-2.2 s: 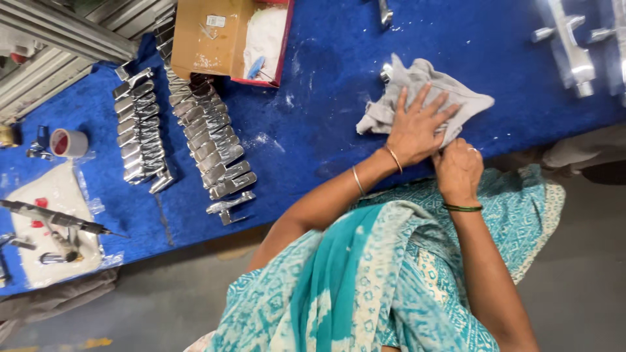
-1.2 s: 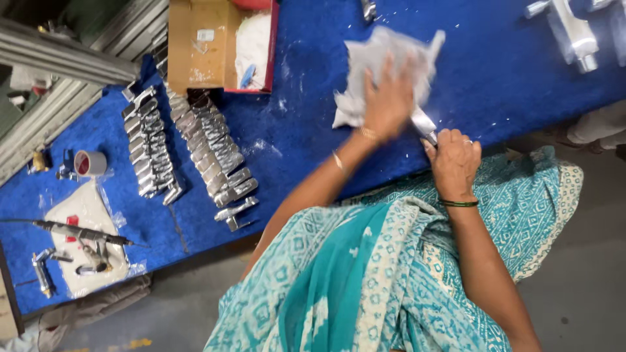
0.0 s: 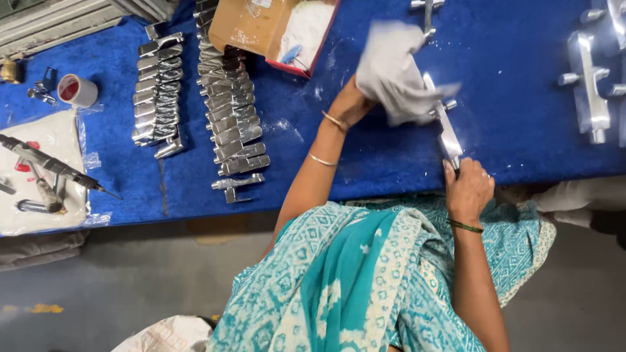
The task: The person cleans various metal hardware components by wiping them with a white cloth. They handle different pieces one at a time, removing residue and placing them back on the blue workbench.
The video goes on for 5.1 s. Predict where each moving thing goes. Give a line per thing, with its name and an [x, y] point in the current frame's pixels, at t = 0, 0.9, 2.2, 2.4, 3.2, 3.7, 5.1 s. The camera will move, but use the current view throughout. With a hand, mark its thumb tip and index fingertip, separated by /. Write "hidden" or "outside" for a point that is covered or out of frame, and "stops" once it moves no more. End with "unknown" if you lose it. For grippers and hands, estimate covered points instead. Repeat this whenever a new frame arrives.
white cloth: [396, 73] [366, 101] [452, 99] [451, 108] [446, 103] [429, 103] [461, 143]
long chrome faucet body: [442, 117] [435, 132] [456, 148] [471, 148] [458, 145] [453, 141] [438, 135]
left hand: [377, 74]/[380, 57] [365, 102]/[371, 95] [460, 91]/[463, 74] [459, 129]/[469, 114] [453, 91]/[457, 72] [435, 124]/[446, 102] [459, 172]/[469, 147]
right hand: [445, 163]/[461, 169] [441, 163]/[432, 170] [436, 197]/[440, 197] [451, 198]/[449, 197] [446, 199]/[450, 190] [444, 170]/[469, 174] [447, 188]/[460, 194]

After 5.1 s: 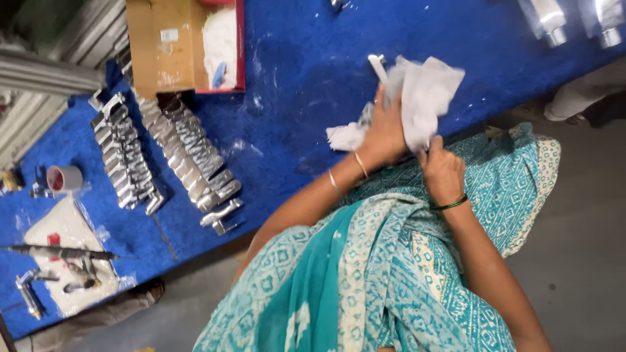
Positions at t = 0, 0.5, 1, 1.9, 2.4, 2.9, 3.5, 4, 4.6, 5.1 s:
white cloth: [416, 98] [428, 97] [410, 64] [363, 91] [390, 120] [389, 99] [378, 85] [387, 76] [403, 138] [371, 84]
long chrome faucet body: [393, 93] [400, 85] [417, 110] [414, 88] [402, 108] [409, 121] [416, 138] [415, 141] [455, 77] [453, 92]
left hand: [422, 129]/[425, 98] [430, 126]/[430, 91] [415, 108]/[413, 72] [361, 88]/[373, 77] [402, 83]/[416, 84] [403, 92]/[411, 78] [382, 78]/[390, 86] [393, 86]/[405, 89] [413, 146]/[421, 144] [367, 97]/[376, 88]
right hand: [419, 147]/[434, 148] [422, 145]/[436, 148] [420, 144]/[437, 146] [440, 119]/[421, 134] [417, 144]/[416, 160] [432, 158]/[415, 174] [431, 182]/[432, 183] [423, 184]/[425, 174] [455, 125]/[431, 115] [451, 134]/[440, 135]

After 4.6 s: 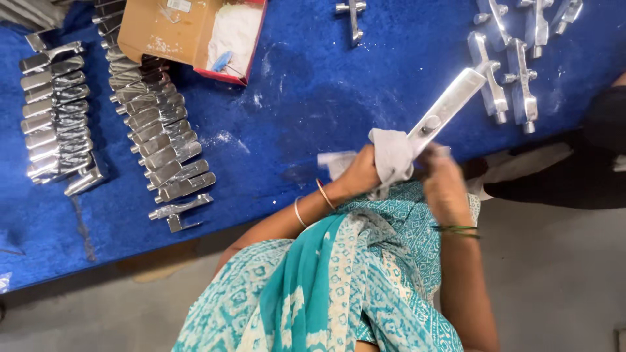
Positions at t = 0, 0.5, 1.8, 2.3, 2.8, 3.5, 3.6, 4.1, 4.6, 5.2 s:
white cloth: [389, 158] [365, 110] [399, 125] [396, 123] [399, 120] [400, 125] [391, 127] [350, 100] [342, 102] [283, 118]
long chrome faucet body: [438, 117] [441, 127] [420, 137] [420, 137] [424, 140] [417, 155] [411, 161] [546, 114] [564, 73] [543, 93]
left hand: [399, 165]/[401, 166] [361, 120]/[367, 115] [405, 136]/[410, 125] [401, 133]/[405, 120] [401, 129]/[405, 114] [414, 131]/[418, 107] [404, 121]/[408, 99] [361, 93]/[360, 81] [350, 96]/[350, 82] [288, 123]/[287, 106]
right hand: [442, 150]/[418, 142] [436, 158]/[423, 158] [413, 183]/[407, 190] [408, 185]/[404, 188] [419, 184]/[406, 198] [427, 185]/[410, 211] [418, 190]/[402, 213] [538, 139]/[529, 146] [534, 92]/[574, 99] [449, 114]/[459, 100]

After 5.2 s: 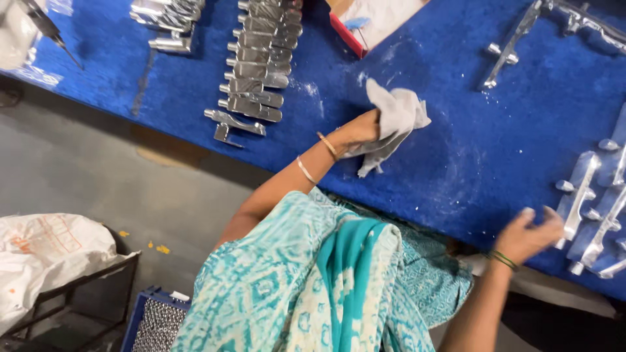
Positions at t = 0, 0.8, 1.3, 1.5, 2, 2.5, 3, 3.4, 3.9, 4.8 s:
white cloth: [393, 119] [347, 41] [354, 18] outside outside outside outside [491, 110] [488, 137] [416, 146]
left hand: [397, 127]/[403, 112] [330, 50]/[338, 41] outside [383, 19]/[384, 3] outside outside outside [480, 87]/[501, 89] [485, 108]/[503, 113] [405, 50]/[406, 34]
right hand: [526, 217]/[545, 213] [495, 199]/[512, 192] [494, 201]/[512, 197] [493, 204]/[511, 200] [501, 213]/[523, 212] [494, 212]/[516, 211] [496, 205]/[515, 203] [469, 191]/[452, 174] [482, 184]/[484, 166] [441, 213]/[453, 209]

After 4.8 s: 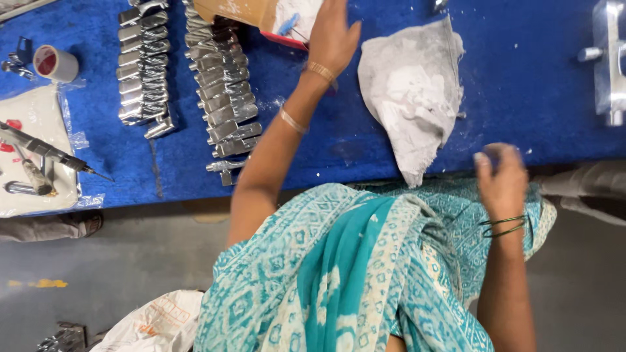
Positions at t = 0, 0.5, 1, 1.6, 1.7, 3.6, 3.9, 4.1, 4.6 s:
white cloth: [413, 96] [413, 96] [413, 96] [413, 96] [413, 96] [413, 96] [431, 97] [422, 97] [392, 103]
green plastic bottle: hidden hidden [414, 1] [487, 33] [481, 34] hidden hidden hidden hidden
left hand: [356, 26]/[349, 11] [383, 11]/outside [444, 20]/outside [507, 38]/[497, 2] [502, 45]/[489, 2] unknown
right hand: [476, 159]/[489, 150] [469, 159]/[523, 133] [475, 152]/[532, 125] [475, 151]/[531, 126] [474, 152]/[528, 126] [472, 155]/[526, 131] [409, 180]/[432, 162] [416, 176]/[422, 171] [392, 194]/[385, 175]

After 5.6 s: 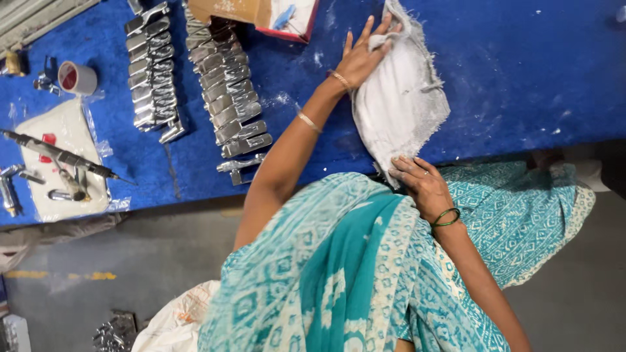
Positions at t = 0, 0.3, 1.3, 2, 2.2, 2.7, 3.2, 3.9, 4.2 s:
white cloth: [399, 98] [415, 108] [386, 107] [389, 109] [388, 111] [348, 100] [365, 121] [362, 110] [363, 117]
left hand: [396, 54]/[402, 22] [395, 151]/[417, 124] [391, 89]/[402, 61] [391, 93]/[406, 60] [373, 103]/[391, 71] [292, 69]/[298, 77] [350, 127]/[358, 96] [357, 94]/[356, 64] [365, 112]/[367, 83]
right hand: [405, 184]/[390, 171] [403, 183]/[391, 171] [392, 187]/[382, 177] [391, 188]/[382, 177] [391, 188]/[382, 179] [393, 191]/[385, 180] [384, 197]/[379, 185] stops

